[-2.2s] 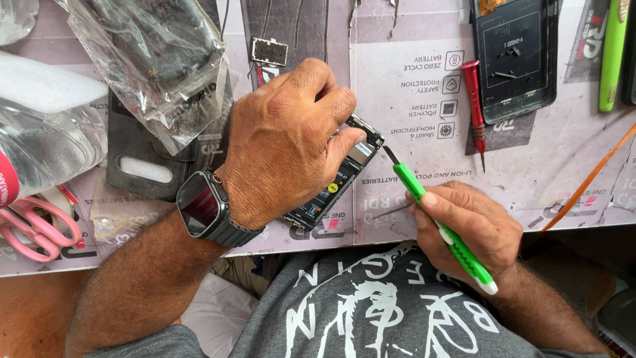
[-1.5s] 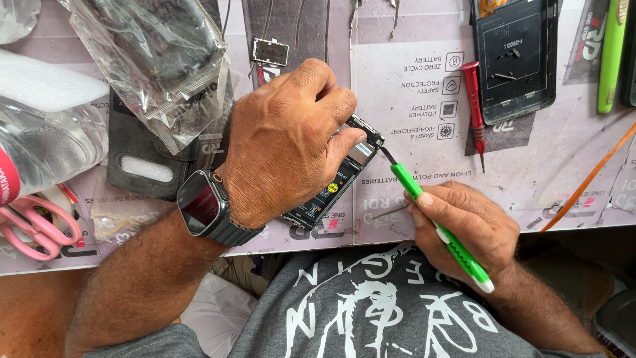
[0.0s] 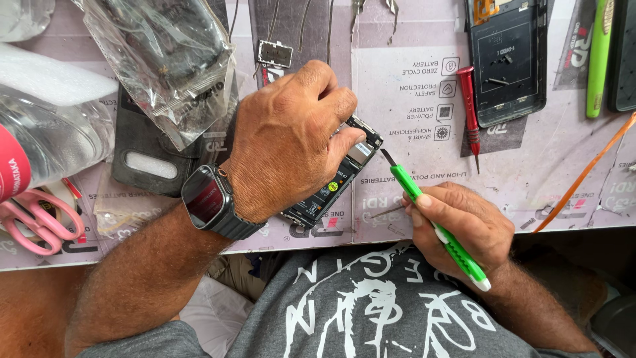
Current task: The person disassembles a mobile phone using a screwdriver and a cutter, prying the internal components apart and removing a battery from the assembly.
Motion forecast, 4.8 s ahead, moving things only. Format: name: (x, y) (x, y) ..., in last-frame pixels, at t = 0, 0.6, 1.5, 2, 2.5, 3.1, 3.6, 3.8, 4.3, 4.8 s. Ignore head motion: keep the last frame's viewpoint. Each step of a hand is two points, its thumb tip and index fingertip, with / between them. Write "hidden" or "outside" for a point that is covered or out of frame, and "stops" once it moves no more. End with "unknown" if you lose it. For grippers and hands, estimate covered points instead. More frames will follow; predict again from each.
green cutter knife: (438, 226) (443, 213) (448, 152) stops
red precision screwdriver: (470, 114) (470, 114) (476, 204) (501, 188) (456, 167) (457, 166) (403, 175) (416, 181) (390, 168) (402, 165)
right hand: (410, 202)/(418, 192) (433, 203)/(424, 198) (426, 193)/(445, 185) (470, 166)/(526, 169) (423, 163)/(494, 162) (426, 161)/(497, 161) (399, 186)/(414, 178) (385, 177)/(413, 166) (378, 182)/(404, 171) (398, 192)/(393, 158)

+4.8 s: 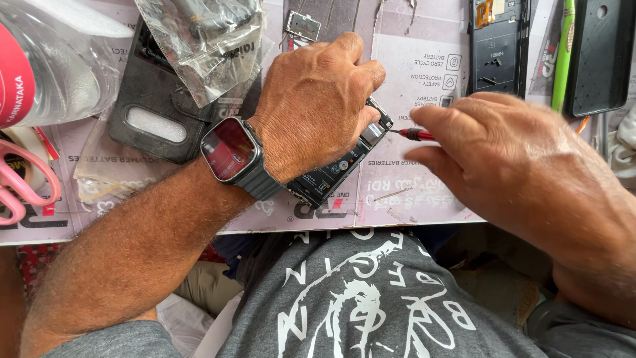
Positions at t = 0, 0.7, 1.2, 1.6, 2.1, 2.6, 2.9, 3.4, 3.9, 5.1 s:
opened smartphone with battery: (340, 160) (342, 159) (344, 159) (345, 157) (344, 158) (345, 157) (344, 156) (338, 153) (325, 154) (340, 152)
red precision screwdriver: (419, 135) (407, 133) (412, 134) (404, 133) (404, 134) (422, 138) (424, 139) (503, 107) (532, 108) (438, 145)
left hand: (377, 118)/(368, 84) (378, 118)/(370, 83) (380, 117)/(368, 84) (383, 117)/(373, 83) (382, 117)/(372, 81) (381, 116)/(371, 81) (380, 115)/(371, 80) (379, 116)/(372, 84) (500, 88)/(503, 65) (364, 117)/(394, 75)
right hand: (419, 156)/(419, 124) (429, 149)/(420, 117) (429, 160)/(418, 131) (442, 152)/(408, 134) (446, 142)/(423, 126) (433, 147)/(444, 136) (444, 161)/(428, 152) (505, 121)/(515, 107) (531, 116)/(547, 100) (435, 153)/(444, 141)

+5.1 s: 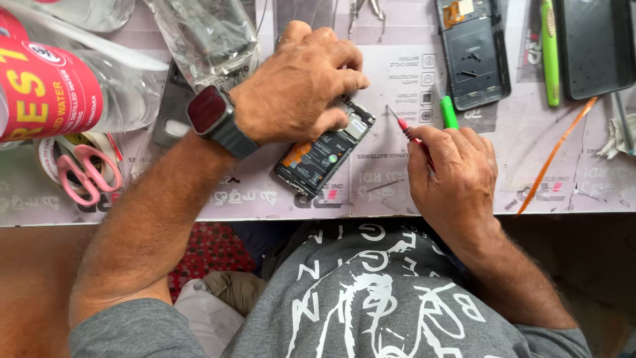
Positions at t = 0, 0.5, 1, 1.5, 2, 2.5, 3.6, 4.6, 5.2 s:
opened smartphone with battery: (325, 151) (322, 152) (326, 150) (329, 153) (330, 145) (330, 145) (330, 145) (330, 145) (335, 136)
red precision screwdriver: (411, 136) (380, 160) (373, 139) (368, 144) (382, 161) (410, 160) (474, 164) (426, 143) (387, 143)
black and metal board cover bracket: hidden (354, 112) (366, 107) (364, 106) (366, 98) (345, 99) outside (462, 4) (462, 4)
left hand: (345, 122)/(364, 84) (350, 103)/(350, 96) (358, 111)/(358, 99) (359, 105)/(360, 98) (358, 93)/(371, 81) (337, 102)/(346, 102) outside (346, 158)/(307, 85) (347, 162)/(312, 114)
right hand: (412, 144)/(415, 131) (384, 159)/(384, 153) (379, 152)/(378, 148) (376, 156)/(374, 151) (385, 157)/(385, 155) (408, 157)/(415, 144) (424, 168)/(448, 165) (429, 166)/(441, 153) (398, 161)/(395, 148)

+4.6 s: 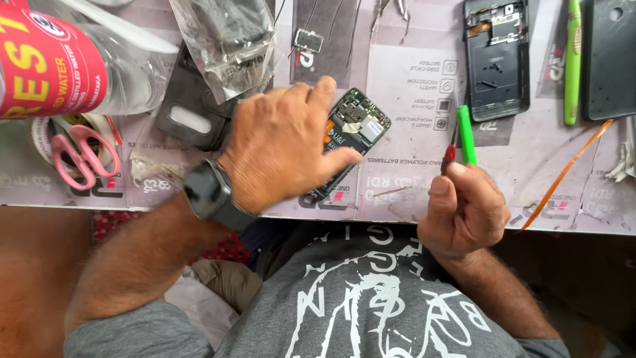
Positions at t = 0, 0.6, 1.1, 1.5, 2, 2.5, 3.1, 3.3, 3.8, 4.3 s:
green cutter knife: (467, 139) (467, 139) (467, 139) (467, 139) (467, 139) (467, 139) (505, 135) (505, 138) (394, 169) (386, 163)
red precision screwdriver: (448, 159) (409, 158) (416, 159) (444, 172) (400, 132) (426, 126) stops
left hand: (359, 161)/(324, 80) (359, 164)/(327, 112) (350, 151)/(343, 111) (340, 149)/(344, 119) (329, 134)/(341, 80) (340, 128)/(364, 74) (340, 133)/(365, 81) (337, 133)/(367, 79) (334, 128)/(364, 76) (335, 127)/(365, 75)
right hand: (444, 177)/(459, 165) (413, 169)/(412, 157) (414, 179)/(414, 152) (417, 195)/(420, 177) (397, 183)/(382, 156) (434, 166)/(413, 144) (494, 144)/(522, 133) (497, 146)/(519, 142) (401, 190)/(401, 163) (398, 188)/(388, 160)

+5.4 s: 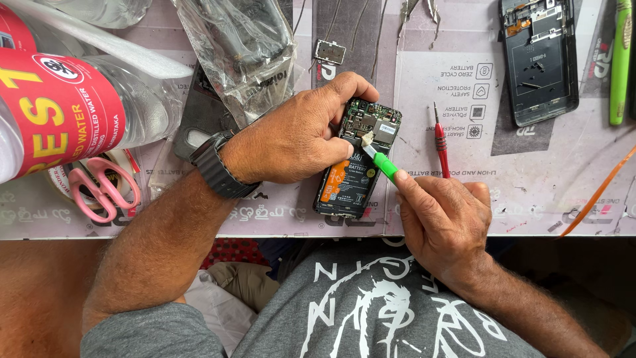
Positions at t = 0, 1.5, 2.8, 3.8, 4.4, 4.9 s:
green cutter knife: (396, 176) (464, 160) stops
small piece of cream tape: (368, 138) (364, 140) (373, 134) (383, 130) (424, 149) (526, 195)
left hand: (343, 146)/(370, 100) (351, 141)/(365, 102) (348, 140)/(362, 103) (344, 137)/(360, 107) (343, 138)/(358, 110) (353, 137)/(357, 106)
right hand: (398, 194)/(397, 174) (375, 145)/(387, 112) (380, 135)/(409, 106) (395, 131)/(423, 110) (453, 149)/(491, 137) (534, 202)/(588, 200)

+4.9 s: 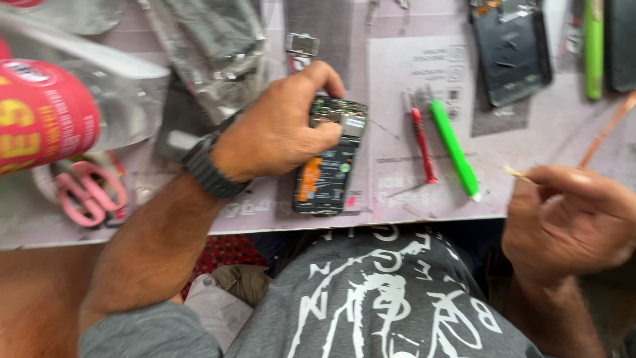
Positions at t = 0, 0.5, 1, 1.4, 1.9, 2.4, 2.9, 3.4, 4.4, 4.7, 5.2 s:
green cutter knife: (453, 146) (453, 146) (453, 146) (453, 146) (453, 146) (463, 112) (449, 88) (460, 92) stops
red precision screwdriver: (422, 141) (422, 141) (422, 141) (422, 141) (422, 141) (422, 141) (422, 141) (423, 98) (417, 150) (438, 161) (427, 166)
small piece of cream tape: (515, 172) (512, 183) (494, 198) (555, 171) (556, 161) stops
left hand: (334, 125)/(336, 93) (322, 112)/(338, 88) (315, 117)/(332, 94) (318, 114)/(332, 88) (320, 114)/(332, 90) (324, 115)/(339, 92) (317, 121)/(343, 95) (315, 120)/(342, 84) (315, 122)/(343, 89) (322, 117)/(345, 95) (324, 118)/(346, 96)
right hand: (523, 179)/(578, 174) (517, 185)/(542, 182) (498, 213)/(500, 206) (558, 170)/(580, 174) (548, 151)/(574, 144) (439, 120)/(462, 100) (429, 115)/(440, 100) (435, 126)/(420, 109) (402, 137)/(417, 127) (421, 136)/(431, 128) (418, 148)/(437, 131)

